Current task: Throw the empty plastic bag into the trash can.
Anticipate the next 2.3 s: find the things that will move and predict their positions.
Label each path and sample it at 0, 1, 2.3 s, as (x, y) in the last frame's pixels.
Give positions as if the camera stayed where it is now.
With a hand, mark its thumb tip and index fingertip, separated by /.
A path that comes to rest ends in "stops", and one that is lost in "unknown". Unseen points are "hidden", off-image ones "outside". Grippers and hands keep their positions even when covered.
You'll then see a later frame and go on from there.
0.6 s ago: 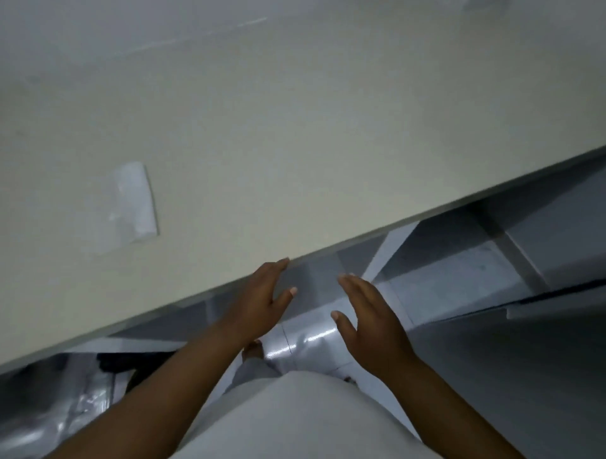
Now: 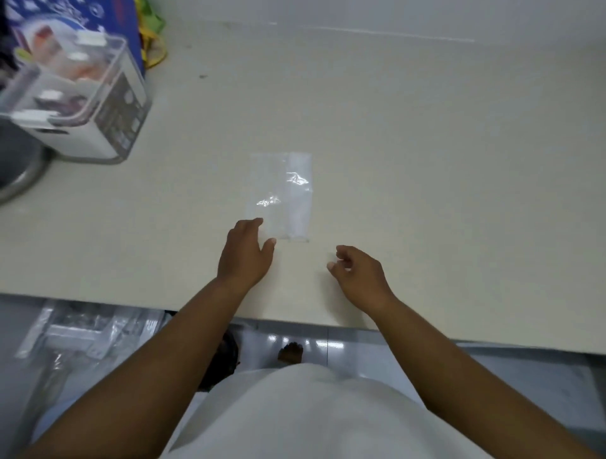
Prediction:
clear empty plastic bag: (281, 196) (237, 285) (211, 374)
left hand: (269, 238)/(257, 219) (227, 356)/(226, 364) (207, 395)/(205, 397)
right hand: (329, 261)/(336, 248) (287, 317)/(290, 319) (230, 366)/(232, 366)

